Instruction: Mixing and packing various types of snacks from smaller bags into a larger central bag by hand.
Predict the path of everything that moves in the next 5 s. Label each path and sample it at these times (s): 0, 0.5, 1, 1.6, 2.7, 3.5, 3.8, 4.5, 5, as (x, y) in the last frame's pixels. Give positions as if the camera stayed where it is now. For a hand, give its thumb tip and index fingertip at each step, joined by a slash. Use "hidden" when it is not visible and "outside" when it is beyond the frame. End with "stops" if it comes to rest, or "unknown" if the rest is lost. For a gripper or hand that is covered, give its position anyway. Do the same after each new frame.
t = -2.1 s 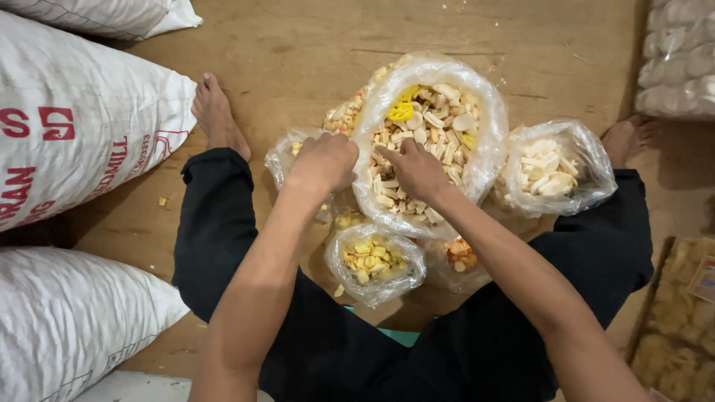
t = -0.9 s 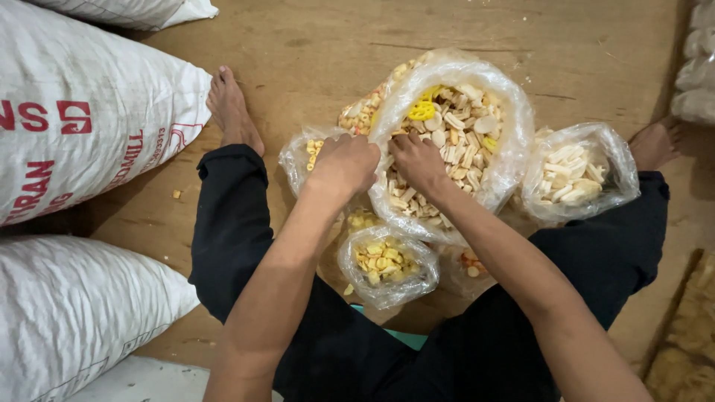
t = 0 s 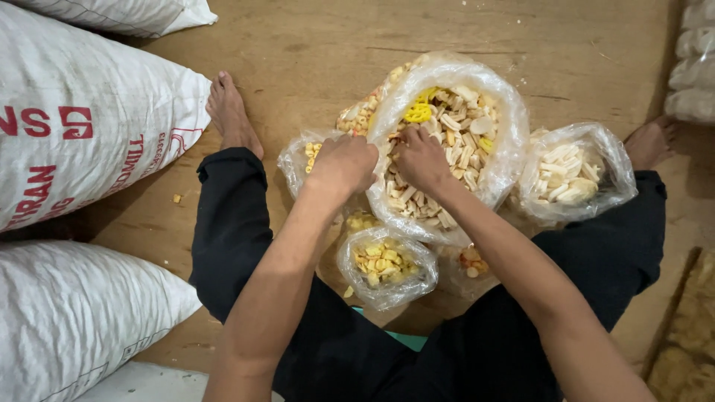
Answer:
left hand: (372, 183)/(364, 168) (416, 174)/(408, 166) (340, 169)/(342, 157) (426, 187)/(425, 176) (364, 194)/(361, 172) (374, 194)/(372, 170) (372, 189)/(368, 163) (371, 195)/(366, 171) (367, 197)/(363, 174)
right hand: (398, 163)/(401, 154) (417, 168)/(411, 167) (439, 172)/(432, 158) (429, 182)/(432, 155) (409, 170)/(404, 149) (405, 147)/(409, 149) (397, 148)/(407, 144) (399, 138)/(409, 137) (394, 142)/(402, 144)

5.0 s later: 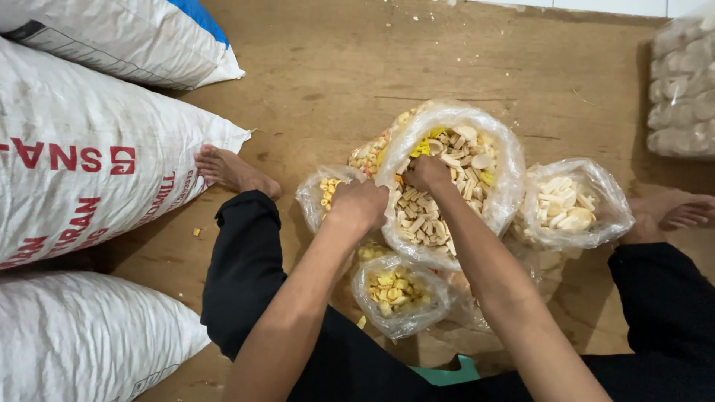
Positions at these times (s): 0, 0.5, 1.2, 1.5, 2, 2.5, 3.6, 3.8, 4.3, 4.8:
small clear bag of yellow ring snacks: (323, 195) (323, 195) (323, 195) (323, 195) (323, 195) (323, 195) (343, 214) (343, 217) (336, 207) (333, 204)
left hand: (382, 225)/(377, 204) (374, 227)/(371, 206) (423, 199)/(428, 168) (445, 179)/(448, 164) (453, 181)/(460, 161) (417, 161)/(420, 142) (346, 196)/(349, 178) (351, 198)/(359, 178) (341, 191)/(343, 173) (318, 206)/(300, 190)
right hand: (404, 177)/(410, 179) (409, 181)/(407, 180) (431, 174)/(424, 170) (448, 172)/(441, 165) (453, 157)/(450, 146) (421, 175)/(417, 163) (413, 178)/(416, 178) (422, 183)/(420, 184) (366, 189)/(359, 187) (352, 187)/(358, 183)

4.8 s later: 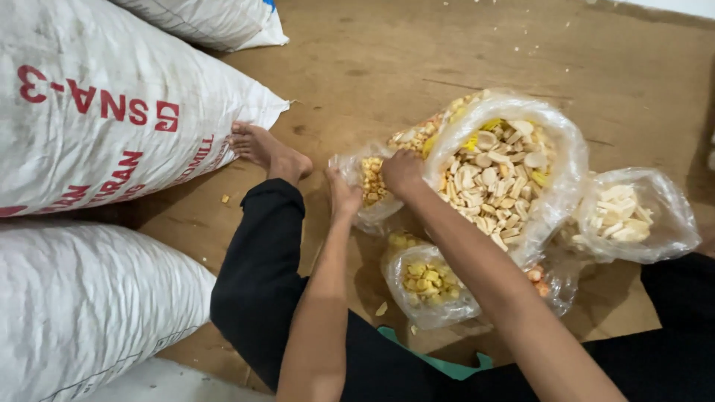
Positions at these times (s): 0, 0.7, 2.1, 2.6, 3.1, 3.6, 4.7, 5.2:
large yellow lattice cracker: (469, 142) (469, 142) (469, 142) (469, 142) (473, 146) (487, 199) (487, 205) (487, 205)
left hand: (355, 185)/(338, 167) (360, 196)/(346, 170) (470, 200)/(483, 170) (447, 203)/(446, 181) (439, 179)/(443, 164) (446, 196)/(449, 178) (427, 178)/(431, 168) (445, 189)/(450, 179)
right hand: (389, 169)/(395, 167) (394, 168)/(394, 160) (554, 203)/(548, 192) (477, 167)/(469, 136) (484, 180)/(467, 153) (497, 194)/(486, 185) (506, 147)/(506, 142) (483, 284)/(480, 266)

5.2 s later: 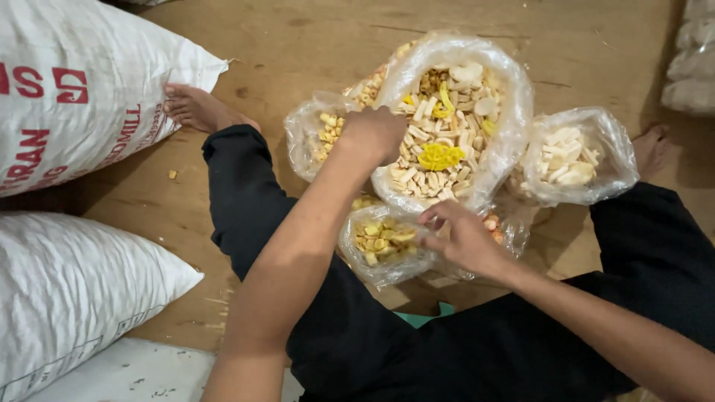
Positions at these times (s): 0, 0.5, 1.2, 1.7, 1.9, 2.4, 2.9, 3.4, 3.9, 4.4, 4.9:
large clear bag of mixed crackers: (450, 126) (446, 131) (436, 132) (437, 132) (437, 131) (442, 128) (447, 129) (444, 128) (442, 128) (442, 134) (447, 133)
small yellow lattice cracker piece: (409, 100) (409, 100) (403, 102) (402, 113) (414, 119) (429, 158) hidden hidden hidden hidden hidden
handful of yellow ring snacks: hidden hidden hidden hidden hidden hidden hidden hidden hidden (410, 105) (454, 139)
left hand: (386, 149)/(393, 136) (392, 153)/(390, 137) (417, 135)/(405, 106) (417, 154)/(408, 145) (426, 168)/(416, 158) (447, 214)/(450, 190) (405, 179)/(405, 162) (400, 183)/(398, 184) (404, 192)/(399, 201) (395, 192)/(394, 201) (440, 139)/(449, 122)
right hand: (426, 243)/(422, 225) (436, 268)/(432, 245) (442, 223)/(440, 221) (440, 224)/(441, 224) (445, 226)/(443, 224) (452, 154)/(449, 145) (401, 120)/(407, 114) (413, 109)/(408, 97) (391, 115)/(394, 105) (409, 118)/(406, 111) (448, 159)/(440, 146)

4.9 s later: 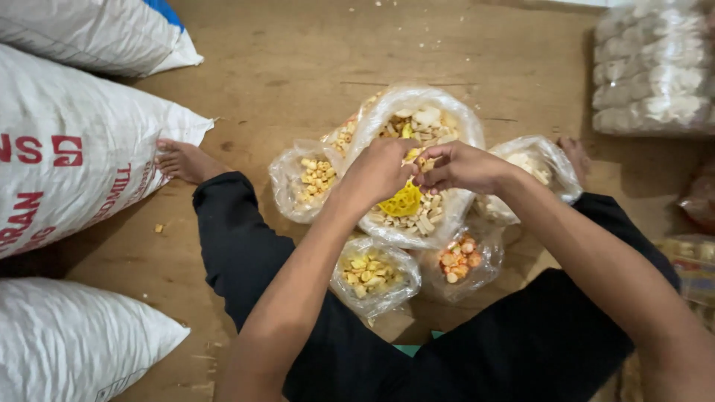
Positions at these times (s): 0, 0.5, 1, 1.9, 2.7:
handful of yellow ring snacks: (422, 165) (441, 178) (433, 180) (448, 178) (444, 163)
left hand: (410, 165)/(416, 151) (439, 185)/(444, 168) (361, 164)/(367, 143) (418, 178)/(423, 167) (432, 173)/(430, 147)
right hand: (419, 182)/(411, 172) (437, 193)/(429, 185) (427, 179)/(417, 180) (447, 176)/(435, 179) (436, 161)/(427, 161)

